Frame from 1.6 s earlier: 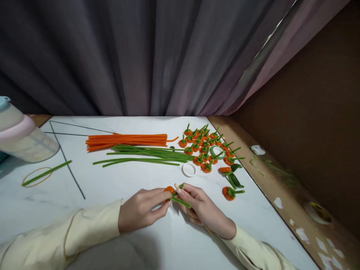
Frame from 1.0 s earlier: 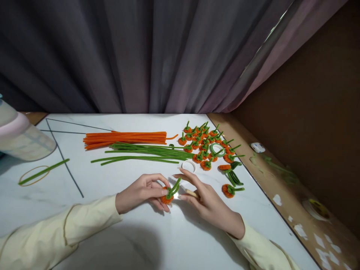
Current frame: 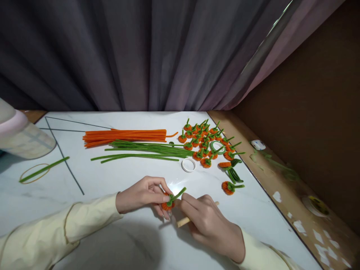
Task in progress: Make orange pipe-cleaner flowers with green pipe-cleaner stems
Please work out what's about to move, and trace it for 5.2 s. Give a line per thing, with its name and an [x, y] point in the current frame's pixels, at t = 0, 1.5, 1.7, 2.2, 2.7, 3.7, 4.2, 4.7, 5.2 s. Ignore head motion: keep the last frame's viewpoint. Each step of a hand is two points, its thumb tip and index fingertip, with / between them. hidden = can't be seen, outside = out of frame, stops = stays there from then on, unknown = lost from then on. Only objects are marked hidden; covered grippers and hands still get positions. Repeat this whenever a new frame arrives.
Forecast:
orange pipe-cleaner flower with green stem: [170, 201] [169, 202] [169, 202] [160, 195] [141, 172] [140, 173] [142, 175] stops
thin wooden stick: [197, 214] [201, 220] [202, 212] [192, 193] [170, 195] [162, 203] [164, 208] hidden hidden
left hand: [174, 199]/[169, 197] [173, 198]/[168, 196] [172, 199]/[168, 197] [159, 193]/[160, 187] [138, 180]/[139, 173] [137, 179]/[141, 175] [139, 181]/[144, 176] stops
right hand: [193, 216]/[178, 215] [188, 213]/[174, 201] [190, 208]/[175, 201] [183, 196]/[169, 200] [149, 176]/[149, 192] [142, 180]/[144, 197] [146, 185]/[151, 201] [152, 189]/[136, 181] [152, 184]/[135, 177]

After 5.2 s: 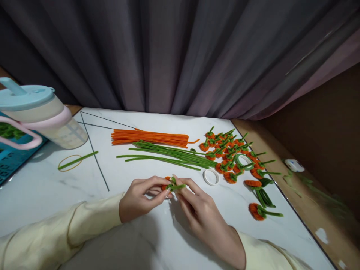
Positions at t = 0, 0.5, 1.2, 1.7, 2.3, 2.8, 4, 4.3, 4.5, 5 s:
orange pipe-cleaner flower with green stem: [171, 185] [170, 187] [170, 185] [172, 186] [171, 187] [173, 186] [174, 194] stops
thin wooden stick: hidden hidden hidden hidden hidden hidden [190, 209] [189, 207] [195, 202] [196, 206]
left hand: [166, 191]/[172, 186] [168, 192]/[171, 187] [172, 185]/[170, 177] [174, 190]/[173, 182] [174, 193]/[173, 186] [175, 189]/[177, 187] [177, 196]/[172, 194] [177, 197]/[170, 196] [177, 198]/[168, 197] [175, 195]/[168, 197]
right hand: [181, 196]/[164, 186] [185, 206]/[166, 190] [190, 201]/[166, 184] [195, 199]/[168, 192] [198, 199]/[170, 197] [198, 194]/[172, 187] [187, 205]/[177, 203] [188, 202]/[180, 203] [188, 201]/[178, 197] [187, 209]/[176, 195]

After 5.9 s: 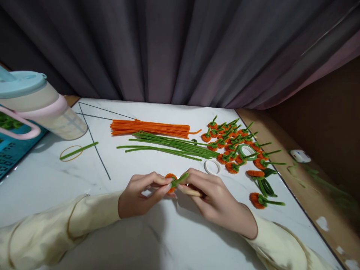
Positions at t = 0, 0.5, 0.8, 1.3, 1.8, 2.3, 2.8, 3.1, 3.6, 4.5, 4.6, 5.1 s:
orange pipe-cleaner flower with green stem: [172, 183] [172, 182] [172, 183] [171, 176] [174, 183] [174, 186] [174, 186] [176, 193] [180, 214] [179, 217] [172, 205] [173, 196]
thin wooden stick: [194, 193] [197, 198] [198, 200] [205, 196] [194, 186] [188, 199] [188, 182] [192, 181] [203, 197] [212, 199] [213, 187] [207, 185]
left hand: [166, 189]/[170, 187] [166, 191]/[172, 186] [173, 180]/[172, 183] [170, 181]/[174, 169] [168, 186]/[180, 179] [175, 181]/[174, 184] [172, 183]/[173, 184] [171, 194]/[174, 196] [179, 211]/[178, 214] [175, 217]/[178, 218] [175, 202]/[176, 199] [180, 191]/[175, 193]
right hand: [187, 187]/[184, 197] [188, 195]/[177, 187] [187, 207]/[179, 195] [194, 182]/[184, 180] [183, 189]/[181, 189] [178, 195]/[176, 199] [179, 184]/[178, 183] [182, 188]/[180, 180] [185, 200]/[188, 186] [184, 210]/[192, 190] [189, 199]/[199, 183] [192, 203]/[182, 196]

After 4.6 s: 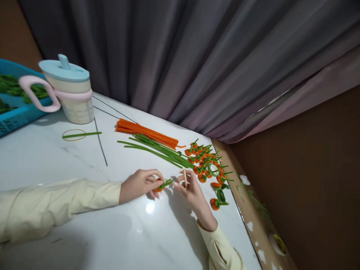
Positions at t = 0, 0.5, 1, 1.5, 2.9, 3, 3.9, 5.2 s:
orange pipe-cleaner flower with green stem: [161, 186] [162, 182] [165, 183] [167, 183] [169, 185] [170, 185] [170, 187] [170, 194]
thin wooden stick: [187, 187] [183, 185] [185, 178] stops
left hand: [165, 182]/[164, 184] [168, 178]/[163, 182] [169, 182]/[165, 184] [171, 180]/[169, 180] [169, 183]/[171, 181] [170, 183]/[171, 182] [173, 190]/[169, 186] [168, 198]/[172, 196]
right hand: [174, 183]/[181, 176] [174, 187]/[169, 181] [170, 195]/[164, 190] [175, 191]/[169, 184] [174, 193]/[172, 199] [178, 193]/[175, 202] [181, 180]/[177, 188] [175, 184]/[175, 199]

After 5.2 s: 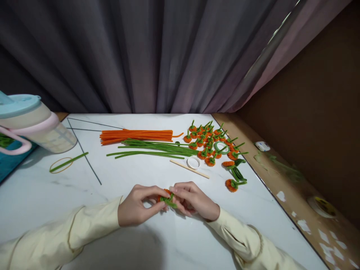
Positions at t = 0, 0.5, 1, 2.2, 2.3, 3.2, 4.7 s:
orange pipe-cleaner flower with green stem: [167, 199] [167, 200] [167, 199] [155, 173] [154, 171] [155, 172] [157, 173]
thin wooden stick: [190, 169] [190, 169] [190, 169] [183, 169] [183, 170] [184, 200] [182, 199]
left hand: [166, 203]/[171, 200] [166, 204]/[172, 200] [169, 202]/[168, 197] [152, 180]/[158, 173] [151, 176]/[156, 169] [153, 176]/[156, 172] [153, 177]/[158, 173]
right hand: [169, 186]/[175, 202] [172, 197]/[177, 207] [172, 189]/[173, 199] [179, 166]/[176, 173] [174, 166]/[173, 174] [160, 182]/[151, 180] [165, 182]/[158, 168]

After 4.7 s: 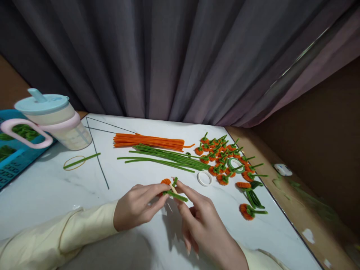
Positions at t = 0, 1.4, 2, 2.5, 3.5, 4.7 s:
orange pipe-cleaner flower with green stem: [169, 188] [166, 195] [166, 188] [168, 188] [171, 187] [175, 188]
thin wooden stick: [193, 223] hidden hidden hidden [194, 203] hidden
left hand: [165, 194]/[170, 190] [167, 198]/[172, 192] [170, 193]/[165, 187] [172, 193]/[170, 181] [171, 184]/[174, 178] [177, 188]/[176, 182]
right hand: [177, 201]/[169, 182] [188, 219]/[164, 185] [182, 207]/[162, 192] [192, 213]/[163, 197] [190, 204]/[170, 193] [194, 204]/[182, 208]

